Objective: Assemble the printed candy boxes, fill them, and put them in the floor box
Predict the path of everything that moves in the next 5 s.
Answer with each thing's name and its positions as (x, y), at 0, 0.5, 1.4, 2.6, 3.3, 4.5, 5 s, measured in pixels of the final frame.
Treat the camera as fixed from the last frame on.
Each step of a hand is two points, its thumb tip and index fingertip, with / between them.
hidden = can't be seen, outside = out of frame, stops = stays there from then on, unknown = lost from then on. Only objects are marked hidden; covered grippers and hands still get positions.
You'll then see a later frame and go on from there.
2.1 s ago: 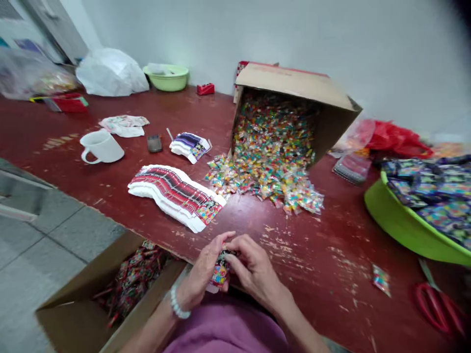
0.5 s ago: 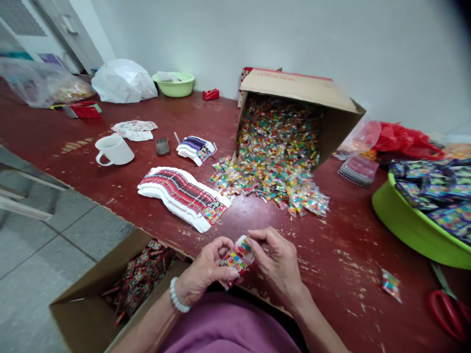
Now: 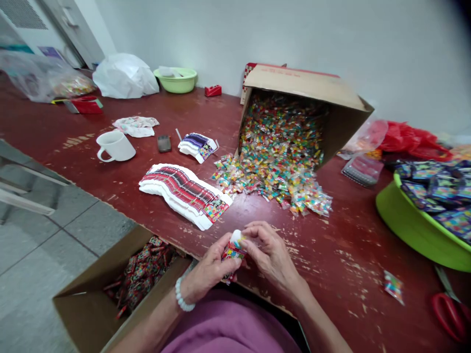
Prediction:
red printed candy box: (233, 257) (232, 252) (230, 257) (226, 262) (223, 265) hidden hidden
left hand: (243, 261)/(245, 246) (237, 263)/(242, 246) (242, 263)/(245, 247) (224, 230)/(242, 239) (224, 232)/(242, 233) unknown
right hand: (246, 240)/(243, 241) (250, 243)/(248, 248) (243, 246)/(240, 243) (238, 244)/(236, 237) (234, 245)/(234, 252) (241, 239)/(240, 226) (223, 209)/(231, 204)

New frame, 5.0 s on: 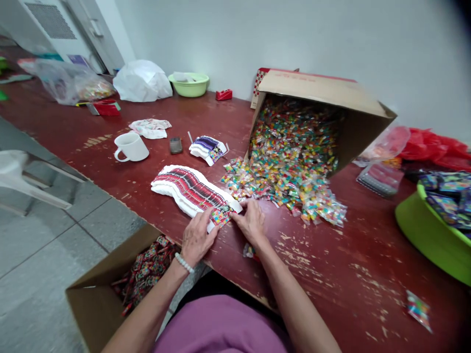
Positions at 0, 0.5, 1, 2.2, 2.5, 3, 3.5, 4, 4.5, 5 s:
red printed candy box: (222, 216) (228, 268) (232, 260) (238, 265) (239, 270) (235, 269) (239, 268) (239, 270) (234, 279) (239, 265)
left hand: (217, 225)/(216, 208) (234, 269)/(249, 261) (247, 265)/(248, 263) (237, 250)/(237, 239) (240, 253)/(240, 243) (233, 241)/(249, 246) (239, 246)/(251, 244) (242, 247)/(254, 240) (241, 248)/(247, 237) (242, 255)/(242, 236)
right hand: (232, 213)/(240, 208) (245, 233)/(245, 232) (241, 249)/(234, 237) (248, 240)/(243, 240) (248, 244)/(246, 242) (247, 247)/(243, 252) (247, 245)/(246, 247) (250, 249)/(246, 253) (249, 257)/(238, 253) (260, 257)/(260, 251)

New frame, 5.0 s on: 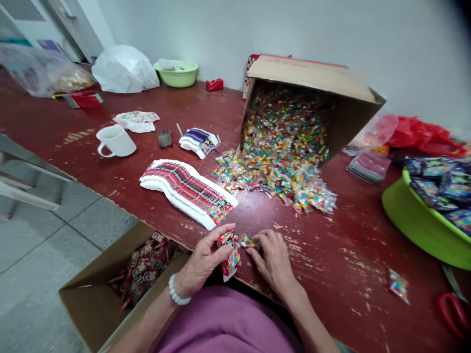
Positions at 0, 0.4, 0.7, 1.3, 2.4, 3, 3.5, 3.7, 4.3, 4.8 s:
red printed candy box: (229, 255) (219, 241) (229, 240) (235, 252) (230, 257) (223, 258) (199, 264) (170, 266) hidden hidden
red printed candy box: (221, 209) (221, 209) (221, 209) (221, 209) (221, 209) (221, 209) (221, 209) (221, 209) (224, 208) (227, 259)
left hand: (233, 246)/(233, 227) (222, 227)/(215, 216) (221, 226)/(218, 217) (243, 250)/(246, 242) (231, 233)/(241, 228) (226, 233)/(236, 231) (205, 237)/(211, 229) (173, 248)/(175, 237) (184, 234)/(184, 222) (236, 273)/(245, 271)
right hand: (253, 246)/(253, 241) (249, 253)/(250, 253) (247, 248)/(247, 244) (252, 243)/(246, 238) (239, 242)/(237, 242) (223, 272)/(227, 239) (201, 278)/(198, 235) (194, 259)/(203, 218) (237, 202)/(239, 204) (239, 230)/(235, 223)

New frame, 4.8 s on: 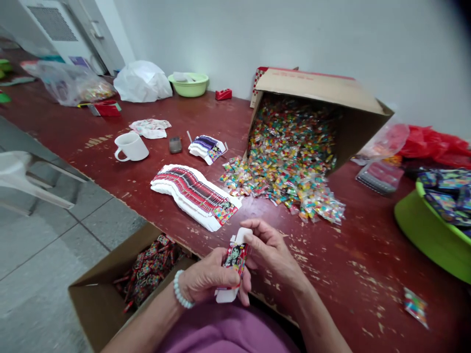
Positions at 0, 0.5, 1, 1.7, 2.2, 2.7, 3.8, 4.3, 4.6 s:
red printed candy box: (233, 264) (234, 244) (238, 258) (232, 266) (234, 268) (234, 269) (238, 249) (252, 270) (249, 272)
clear packet of colorful candy: hidden hidden hidden hidden hidden hidden (291, 227) (264, 251) hidden
left hand: (242, 279)/(250, 277) (245, 252)/(244, 249) (239, 250)/(237, 235) (234, 237)/(245, 240) (232, 238)/(252, 244) (240, 241)/(247, 238) (240, 251)/(235, 234) (258, 283)/(260, 263) (262, 282)/(261, 264)
right hand: (245, 236)/(241, 229) (245, 239)/(242, 246) (248, 241)/(247, 239) (247, 247)/(246, 250) (243, 245)/(237, 247) (240, 255)/(235, 249) (303, 226)/(300, 224) (276, 246)/(272, 245) (263, 258)/(254, 258)

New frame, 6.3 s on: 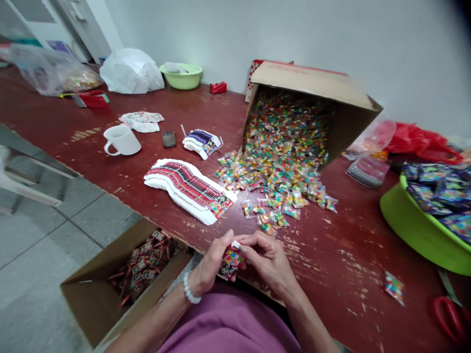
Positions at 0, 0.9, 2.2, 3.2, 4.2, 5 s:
red printed candy box: (231, 261) (199, 261) hidden hidden hidden hidden
red printed candy box: (221, 205) (221, 205) (215, 244) (230, 239) (221, 255) (221, 264)
left hand: (232, 231)/(251, 249) (196, 232)/(208, 233) (213, 249)/(233, 245) (230, 241)/(222, 217) (221, 227)/(239, 232) (230, 236)/(239, 233)
right hand: (242, 245)/(239, 251) (205, 272)/(207, 233) (231, 217)/(234, 217) (239, 228)/(243, 216) (234, 238)/(232, 242) (232, 247)/(230, 252)

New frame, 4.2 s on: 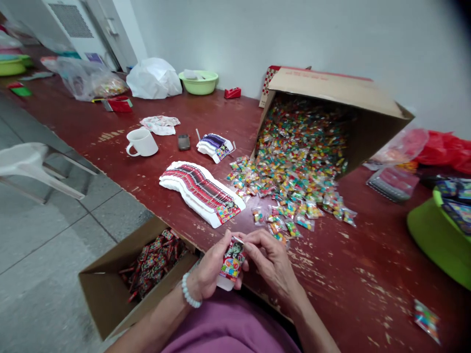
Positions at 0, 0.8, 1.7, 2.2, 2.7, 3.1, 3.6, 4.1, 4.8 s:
red printed candy box: (232, 262) (232, 271) (221, 245) (239, 280) (239, 264) (232, 259) (232, 265) (233, 267) (226, 259)
clear packet of colorful candy: (258, 215) (258, 215) (246, 239) (247, 239) hidden hidden hidden hidden hidden
left hand: (233, 233)/(250, 239) (242, 243)/(250, 240) (222, 234)/(212, 225) (243, 279)/(246, 257) (248, 262)/(250, 254) (234, 232)/(246, 240) (239, 239)/(245, 240) (236, 239)/(247, 237) (231, 236)/(240, 234)
right hand: (246, 245)/(244, 249) (244, 254)/(241, 259) (251, 233)/(257, 226) (254, 239)/(257, 231) (252, 248)/(246, 242) (252, 252)/(248, 249) (244, 255)/(247, 241) (242, 250)/(245, 253) (226, 279)/(233, 237)

